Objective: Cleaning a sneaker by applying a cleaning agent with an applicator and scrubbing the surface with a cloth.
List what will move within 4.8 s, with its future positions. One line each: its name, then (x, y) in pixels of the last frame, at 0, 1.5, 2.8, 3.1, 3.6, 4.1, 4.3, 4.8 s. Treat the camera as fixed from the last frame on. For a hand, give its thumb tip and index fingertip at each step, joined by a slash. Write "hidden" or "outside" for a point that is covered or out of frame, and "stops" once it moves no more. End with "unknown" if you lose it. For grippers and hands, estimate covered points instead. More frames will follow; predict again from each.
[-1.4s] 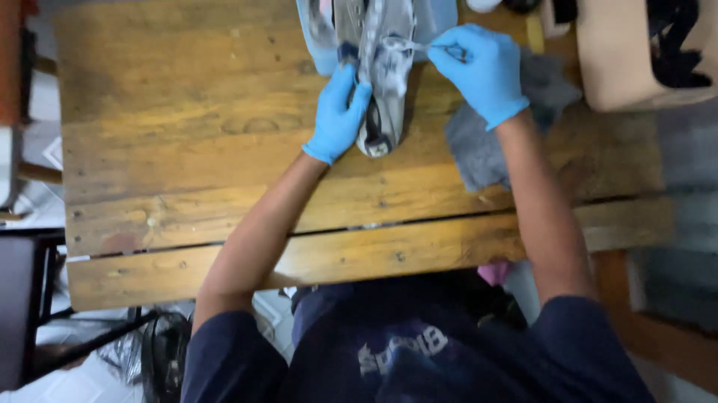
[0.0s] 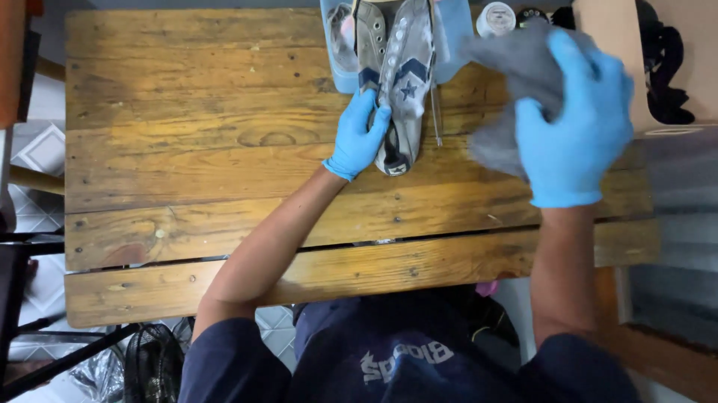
gray sneaker with navy star: (397, 84) outside (435, 3) (461, 29) (454, 15) (458, 18) (464, 26) (468, 47)
gray fluffy cloth: (522, 95) (641, 1) (569, 45) (573, 52) (488, 74) (674, 66) (649, 62) (534, 71)
left hand: (385, 106)/(373, 118) (564, 28)/outside outside outside outside outside outside outside
right hand: (536, 103)/(551, 41) outside (606, 29)/outside (604, 29)/outside (498, 68)/outside (687, 77)/outside (651, 49)/outside (549, 31)/outside

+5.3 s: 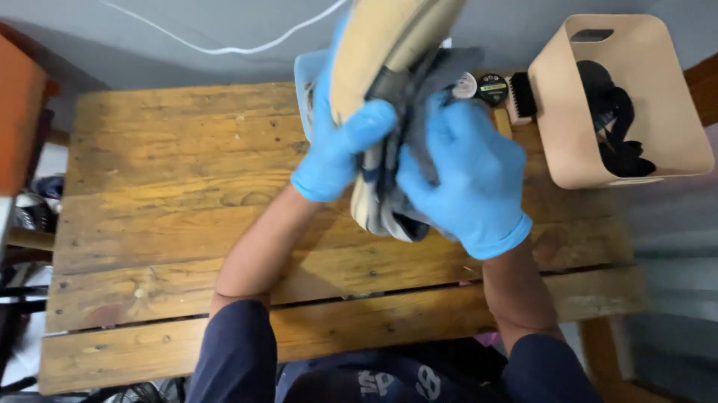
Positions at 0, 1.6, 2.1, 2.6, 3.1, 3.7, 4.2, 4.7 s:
gray sneaker with navy star: (387, 95) (445, 100) (476, 124) (435, 112) (373, 139) (367, 146) (367, 137) (367, 136)
gray fluffy cloth: (424, 123) (440, 188) (482, 209) (432, 208) (444, 166) (431, 160) (425, 174) (428, 178)
left hand: (384, 109)/(371, 18) (392, 162)/(420, 37) (454, 195)/(476, 73) (453, 146)/(437, 48) (402, 103)/(393, 39) (408, 83)/(388, 56) (396, 73)/(388, 35) (355, 56)/(346, 36)
right hand: (402, 154)/(428, 123) (440, 114)/(495, 60) (479, 109)/(500, 83) (430, 123)/(440, 139) (416, 126)/(440, 76) (409, 109)/(402, 106) (403, 160)/(401, 154) (395, 171)/(398, 131)

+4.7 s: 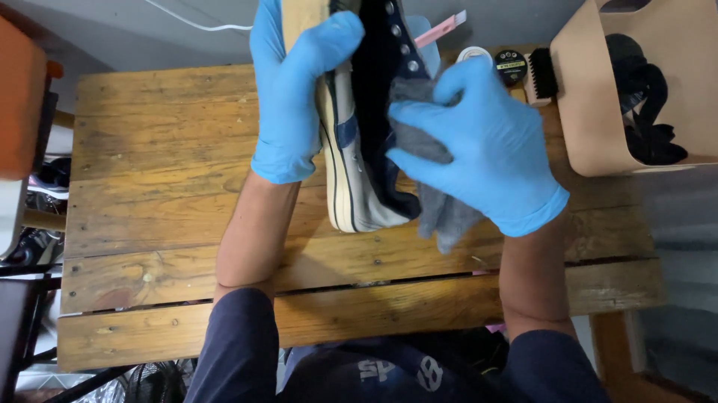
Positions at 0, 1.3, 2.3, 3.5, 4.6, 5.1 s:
gray sneaker with navy star: (361, 118) (371, 109) (358, 111) (360, 129) (430, 92) (341, 80)
gray fluffy cloth: (432, 162) (490, 158) (414, 200) (517, 129) stops
left hand: (346, 25)/(335, 1) (350, 38)/outside (293, 3)/outside outside (421, 54)/(416, 9) outside/(263, 1)
right hand: (396, 154)/(400, 110) (463, 106)/(499, 53) (369, 201)/(373, 136) (468, 105)/(468, 44) (502, 41)/outside (389, 150)/(439, 153)

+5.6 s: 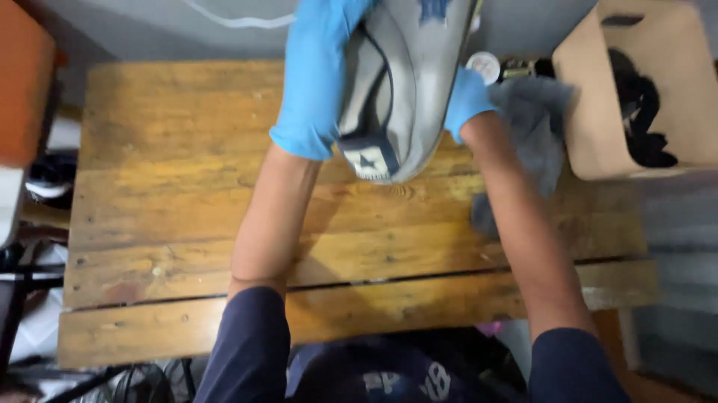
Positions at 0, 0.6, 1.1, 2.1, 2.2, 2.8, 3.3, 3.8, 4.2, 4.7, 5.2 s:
gray sneaker with navy star: (406, 84) (409, 56) (426, 56) (379, 72) (375, 74) (409, 60) (410, 57) (411, 66) (408, 70) (401, 57) (406, 63)
clear plastic toothbrush: hidden hidden hidden hidden hidden (464, 79) (481, 55) (474, 97) (472, 99) (461, 119) (456, 123)
left hand: (362, 6)/outside (378, 23)/outside (407, 20)/outside unknown
right hand: (456, 69)/(446, 79) (457, 49)/(451, 47) (465, 57)/(463, 51) (417, 82)/(413, 77) (422, 75)/(422, 73) (484, 80)/(478, 83) (502, 57)/(497, 61) (500, 95)/(510, 90) (497, 99)/(517, 98) (484, 107)/(501, 109) (477, 112)/(498, 115)

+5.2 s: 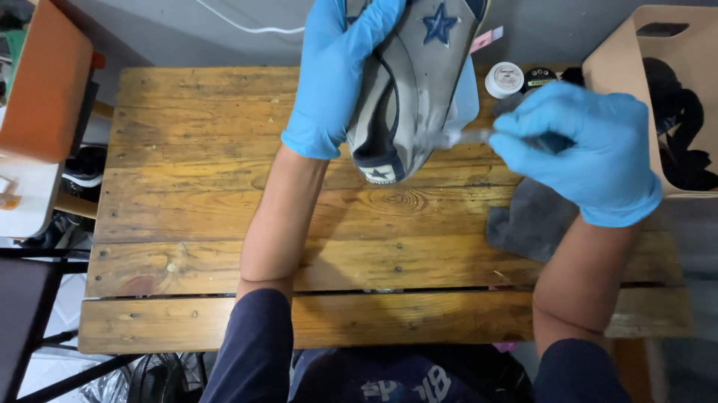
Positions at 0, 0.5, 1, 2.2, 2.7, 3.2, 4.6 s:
gray sneaker with navy star: (418, 74) (422, 80) (476, 102) (497, 83) (440, 80) (416, 111) (424, 109)
clear plastic toothbrush: (471, 137) (488, 93) (578, 41) (587, 48) (483, 101) (467, 133) (447, 120)
right hand: (494, 126)/(516, 129) (518, 93)/(531, 98) (524, 62)/(513, 54) (526, 62)/(536, 43) (509, 95)/(522, 90) (492, 117)/(495, 123) (477, 109)/(496, 114)

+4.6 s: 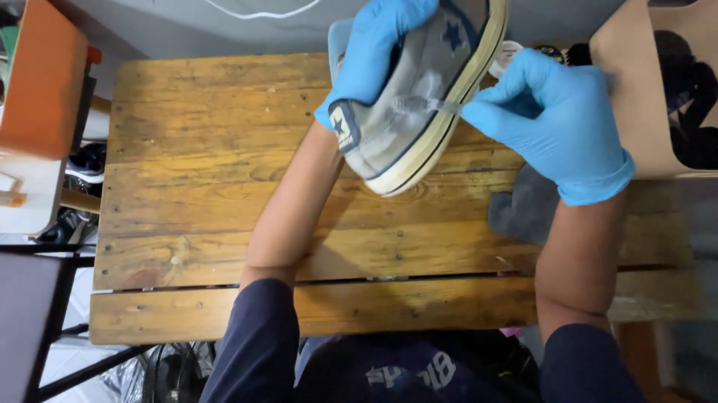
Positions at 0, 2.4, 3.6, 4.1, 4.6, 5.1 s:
gray sneaker with navy star: (421, 95) (401, 95) (406, 99) (412, 102) (407, 86) (402, 82)
clear plastic toothbrush: (444, 106) (482, 64) (448, 106) (442, 85) (451, 90) (452, 91)
left hand: (430, 22)/(418, 24) outside/(371, 22) (403, 8)/(388, 24) (411, 8)/(380, 46) (396, 2)/(363, 37) outside/(373, 33)
right hand: (475, 94)/(495, 98) (467, 60)/(483, 75) (469, 103)/(479, 103) (466, 85)/(499, 115) (473, 98)/(506, 125) (477, 93)/(500, 122)

